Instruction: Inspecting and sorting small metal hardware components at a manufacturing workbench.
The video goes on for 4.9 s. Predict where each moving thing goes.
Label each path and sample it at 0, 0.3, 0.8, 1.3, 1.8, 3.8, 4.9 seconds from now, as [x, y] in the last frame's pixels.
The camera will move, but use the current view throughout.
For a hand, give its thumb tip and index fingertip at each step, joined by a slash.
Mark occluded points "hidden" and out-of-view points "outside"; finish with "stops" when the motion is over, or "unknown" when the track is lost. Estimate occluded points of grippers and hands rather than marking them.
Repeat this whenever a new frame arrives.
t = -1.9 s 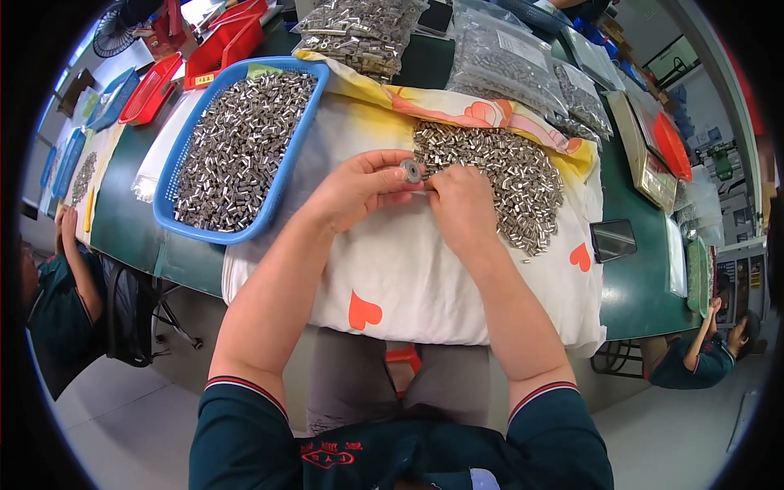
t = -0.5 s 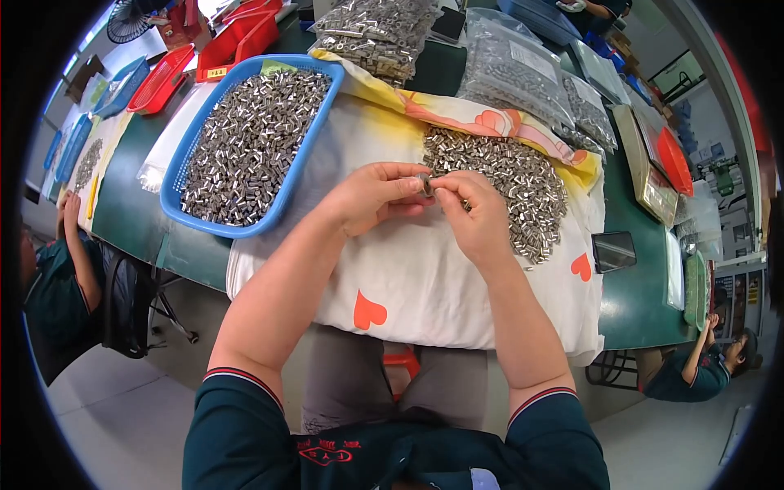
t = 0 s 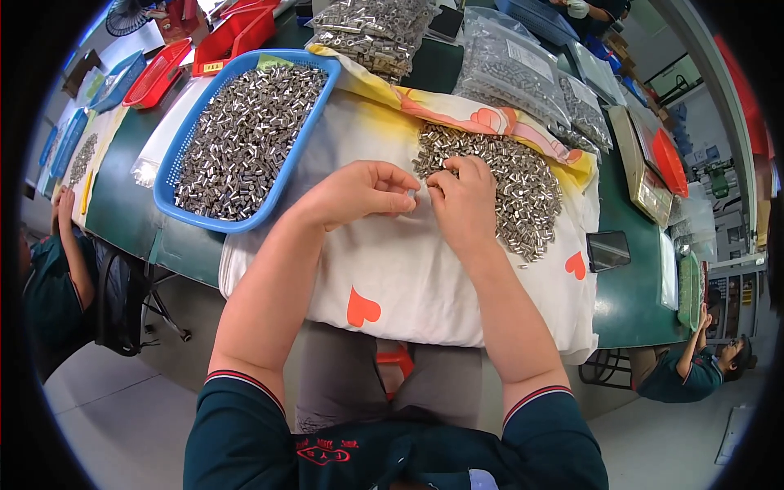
small metal sleeve: [405, 215] [392, 233] stops
left hand: [411, 202]/[415, 189] [407, 201]/[413, 186] [413, 192]/[419, 177] [415, 195]/[420, 182] [414, 197]/[421, 184] [421, 193]/[430, 188] [405, 191]/[410, 174]
right hand: [434, 190]/[435, 183] [435, 191]/[436, 187] [433, 196]/[431, 190] [434, 200]/[435, 193] [433, 199]/[427, 194] [425, 182]/[438, 198] [564, 176]/[567, 180]

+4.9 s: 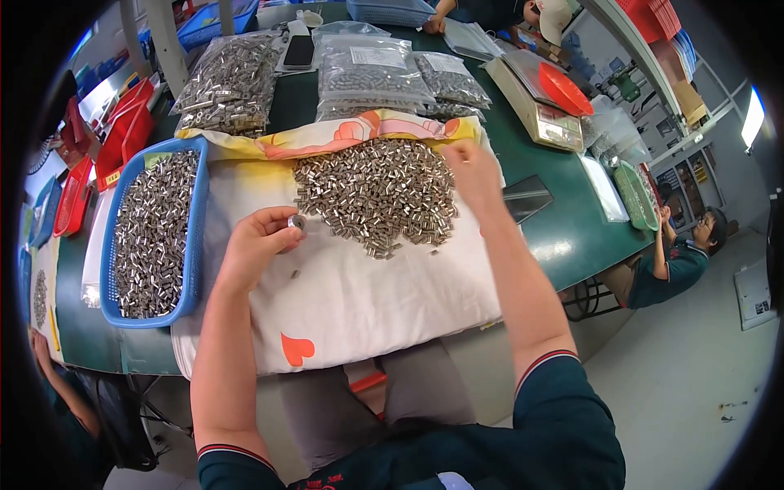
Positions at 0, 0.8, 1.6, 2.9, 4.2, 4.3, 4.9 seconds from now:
round metal ring gauge: [296, 222] [306, 244] [314, 244] [315, 270] [300, 221] [299, 220] [302, 227]
left hand: [295, 230]/[296, 213] [307, 255]/[312, 236] [315, 252]/[320, 233] [312, 285]/[322, 264] [298, 229]/[300, 208] [296, 227]/[299, 206] [300, 231]/[304, 213]
right hand: [443, 150]/[450, 153] [499, 195]/[506, 184] [510, 187]/[539, 177] [333, 232]/[331, 229] [321, 219]/[314, 211] [317, 219]/[309, 212] [314, 224]/[312, 221]

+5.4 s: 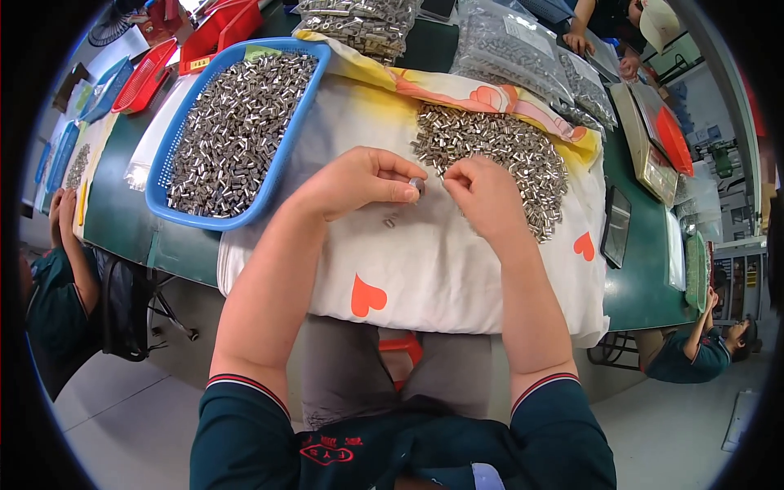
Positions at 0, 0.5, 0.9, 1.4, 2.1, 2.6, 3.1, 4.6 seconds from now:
round metal ring gauge: [416, 187] [420, 179] [423, 178] [417, 175] [411, 193] [414, 170] stops
small metal sleeve: hidden [432, 170] [428, 178] [422, 175] [398, 196] [381, 210] [381, 210] hidden
left hand: [413, 194]/[420, 179] [414, 185]/[423, 167] [416, 187]/[422, 168] [414, 183]/[418, 166] [413, 206]/[418, 188] [407, 181]/[417, 160] [411, 186]/[415, 171] [412, 179]/[419, 161]
right hand: [450, 183]/[455, 180] [443, 180]/[439, 174] [436, 188]/[435, 181] [433, 186]/[431, 179] [439, 177]/[441, 172] [427, 178]/[425, 173] stops

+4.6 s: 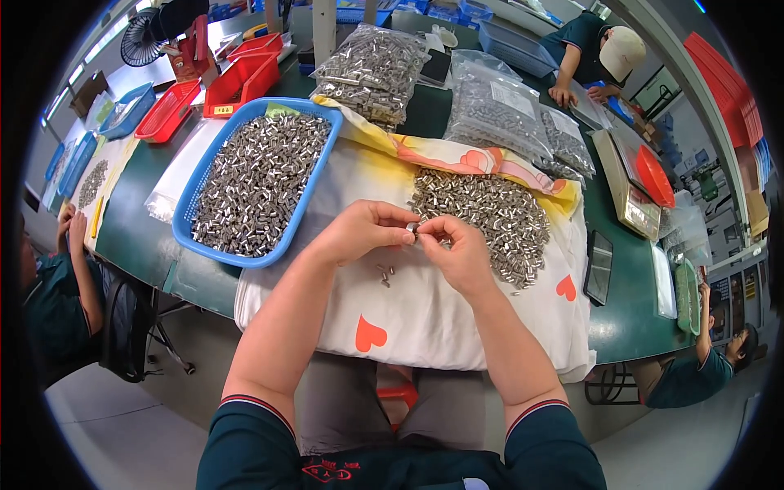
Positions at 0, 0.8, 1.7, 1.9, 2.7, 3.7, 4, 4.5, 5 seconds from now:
left hand: [409, 235]/[415, 220] [405, 249]/[412, 235] [410, 235]/[414, 219] [409, 237]/[414, 222] [412, 242]/[416, 230] [412, 239]/[415, 225] [412, 239]/[414, 226] [407, 255]/[413, 241] [406, 231]/[407, 217]
right hand: [423, 238]/[422, 232] [444, 223]/[442, 218] [425, 239]/[423, 231] [424, 240]/[422, 231] [437, 236]/[434, 230] [426, 243]/[424, 235] [424, 240]/[424, 234] [429, 226]/[431, 221] [427, 226]/[429, 223]

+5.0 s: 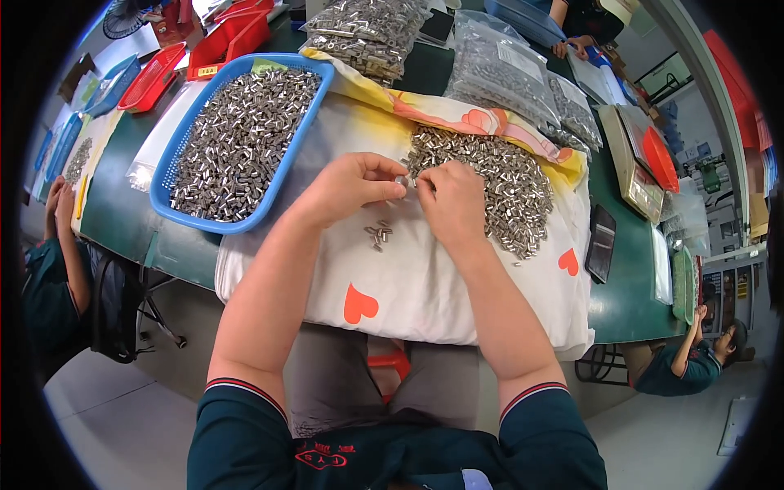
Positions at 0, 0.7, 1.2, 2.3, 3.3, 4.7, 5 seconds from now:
round metal ring gauge: [402, 183] [406, 187] [396, 196] [397, 212] hidden [409, 183] [415, 187]
left hand: [400, 191]/[401, 177] [402, 193]/[405, 179] [394, 202]/[400, 191] [393, 223]/[400, 210] [420, 188]/[422, 178] [405, 185]/[408, 175] [409, 185]/[413, 177]
right hand: [423, 186]/[425, 183] [415, 199]/[414, 193] [408, 202]/[408, 198] [417, 182]/[417, 184] [434, 189]/[433, 184] [417, 193]/[423, 189] [418, 193]/[419, 187]

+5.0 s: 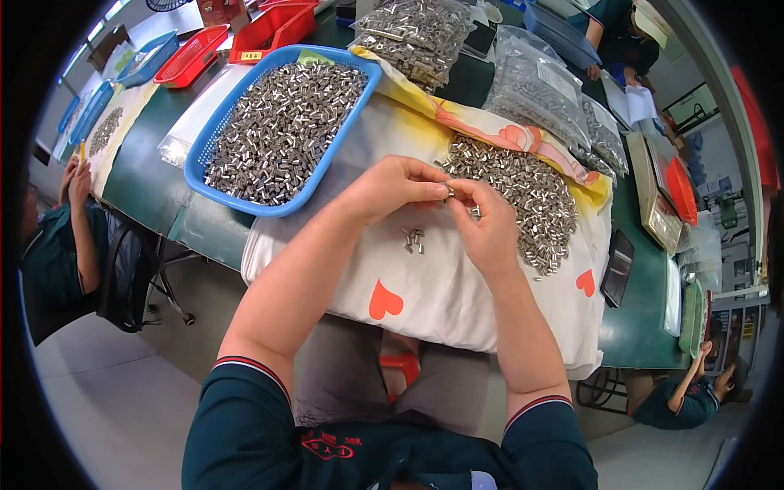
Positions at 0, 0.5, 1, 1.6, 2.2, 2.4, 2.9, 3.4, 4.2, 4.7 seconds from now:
round metal ring gauge: [450, 192] [438, 197] [426, 197] [420, 200] [428, 224] [440, 223] [440, 199] [437, 202] stops
small metal sleeve: hidden hidden hidden hidden hidden hidden [448, 200] [442, 203] [416, 265] [416, 265]
left hand: [445, 190]/[448, 183] [440, 202]/[443, 190] [427, 187]/[435, 186] [417, 203]/[423, 188] [424, 233]/[431, 218] [434, 235]/[443, 218] [439, 205]/[446, 189] [436, 208]/[441, 193] [425, 218]/[436, 203] [427, 208]/[434, 193]
right hand: [453, 198]/[454, 193] [453, 205]/[457, 201] [437, 194]/[448, 199] [609, 210]/[611, 216] [491, 243]/[491, 239] [489, 224]/[491, 223] [454, 206]/[453, 200] [448, 213]/[450, 205] [454, 190]/[454, 184] [443, 212]/[444, 204]

